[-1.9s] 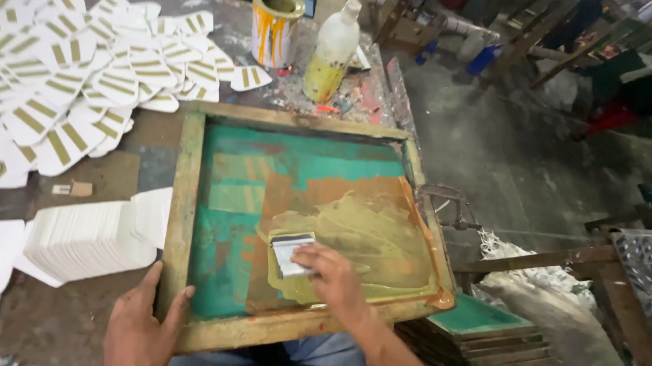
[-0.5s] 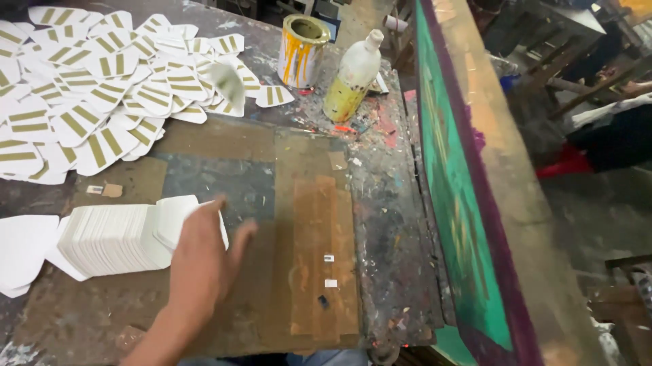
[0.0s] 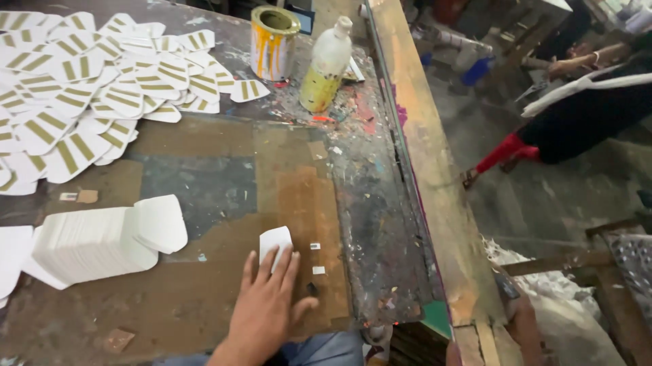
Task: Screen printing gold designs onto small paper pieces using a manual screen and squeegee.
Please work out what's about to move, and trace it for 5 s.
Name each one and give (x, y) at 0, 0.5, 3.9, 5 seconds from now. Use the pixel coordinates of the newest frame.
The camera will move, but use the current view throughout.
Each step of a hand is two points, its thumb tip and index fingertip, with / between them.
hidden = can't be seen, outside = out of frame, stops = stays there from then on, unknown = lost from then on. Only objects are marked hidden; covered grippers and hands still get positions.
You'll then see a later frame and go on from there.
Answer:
wooden screen printing frame: hidden (417, 200) (422, 201) (298, 226)
small squeegee: hidden (494, 291) (498, 285) (295, 301)
white paper piece: (275, 248) (303, 248) hidden hidden
white paper piece: (160, 224) (160, 224) (296, 248) hidden
left hand: (314, 301)/(291, 254) (327, 333)/(312, 275) (325, 334)/(309, 274) (187, 292)/(153, 262)

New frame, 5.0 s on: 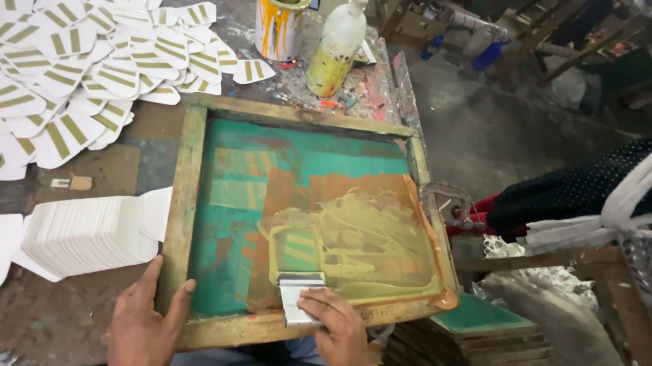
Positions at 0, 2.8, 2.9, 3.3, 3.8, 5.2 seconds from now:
wooden screen printing frame: (304, 220) hidden hidden hidden (422, 194) (308, 218)
small squeegee: (302, 298) hidden hidden hidden hidden (315, 298)
white paper piece: (156, 213) (171, 202) (178, 202) (288, 227) (302, 245) hidden
left hand: (191, 289)/(154, 259) (193, 231)/(187, 221) (197, 231)/(191, 219) (322, 277)/(303, 231) (323, 318)/(306, 258) (181, 290)/(159, 260)

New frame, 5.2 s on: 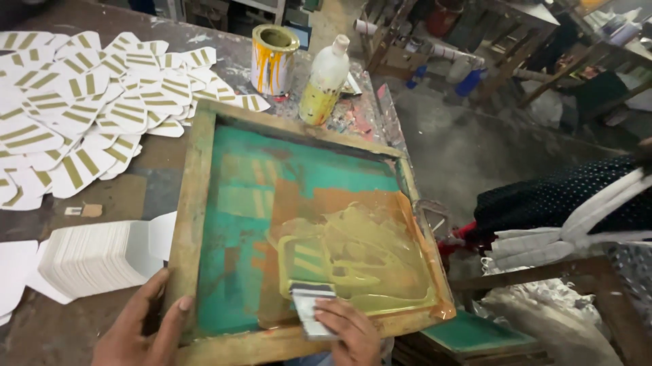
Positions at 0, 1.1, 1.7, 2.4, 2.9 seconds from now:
small squeegee: (314, 309) hidden hidden (331, 300) (291, 259)
white paper piece: (162, 236) (224, 244) (294, 242) hidden hidden
left hand: (186, 303)/(165, 276) (271, 303)/(240, 267) (328, 294)/(309, 249) (142, 283)/(158, 262) (190, 298)/(158, 271)

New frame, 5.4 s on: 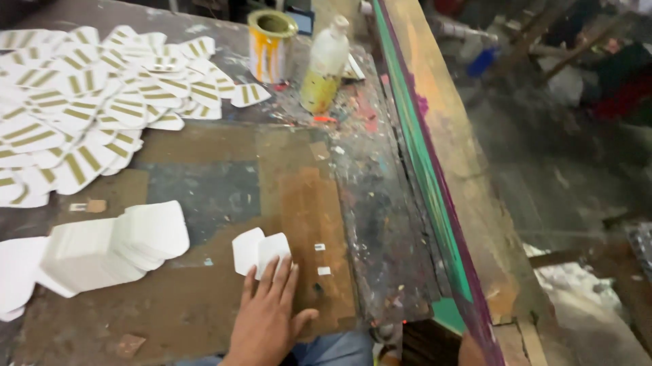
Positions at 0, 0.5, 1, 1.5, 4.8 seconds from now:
wooden screen printing frame: hidden hidden (447, 211) (311, 239) hidden
small squeegee: hidden hidden (522, 301) (344, 305) hidden
white paper piece: (273, 255) (291, 254) (316, 260) hidden (68, 123)
white paper piece: (248, 251) (224, 230) (224, 230) (224, 230) (208, 229)
left hand: (313, 311)/(294, 266) (320, 309)/(302, 260) (349, 348)/(330, 287) (183, 292)/(178, 263) (253, 275)/(223, 244)

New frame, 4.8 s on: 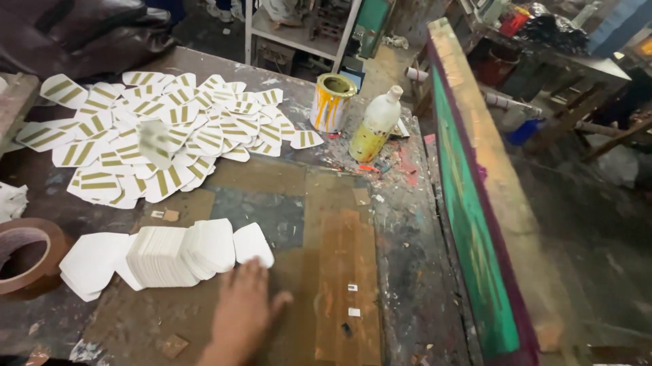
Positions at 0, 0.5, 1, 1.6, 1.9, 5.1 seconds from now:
wooden screen printing frame: hidden hidden (472, 255) (332, 277) (339, 269) hidden
small squeegee: hidden hidden (561, 364) (332, 341) (328, 296) hidden
white paper piece: (253, 245) (321, 282) (344, 286) hidden hidden hidden
white paper piece: (214, 244) (214, 244) (214, 244) (214, 244) (214, 244) (343, 307)
left hand: (285, 294)/(261, 261) (357, 341)/(340, 289) outside/(353, 318) (226, 319)/(202, 290) (228, 318)/(207, 284) (341, 365)/(331, 302)

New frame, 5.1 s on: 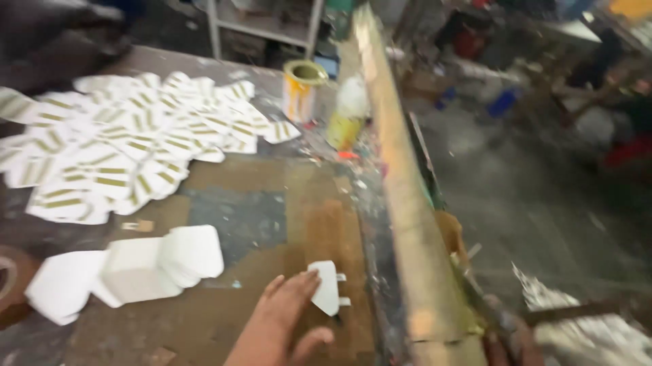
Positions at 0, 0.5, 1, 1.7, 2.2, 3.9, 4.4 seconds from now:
small squeegee: hidden (406, 266) (398, 280) (335, 321) (314, 322) hidden hidden
white paper piece: (197, 251) (197, 251) (197, 251) (197, 251) (197, 251) (197, 251) (301, 269)
left hand: (327, 344)/(311, 285) (177, 285)/(186, 269) (193, 288)/(190, 271) (215, 307)/(186, 284) (209, 303)/(183, 285) (270, 289)/(233, 260) (341, 333)/(320, 283)

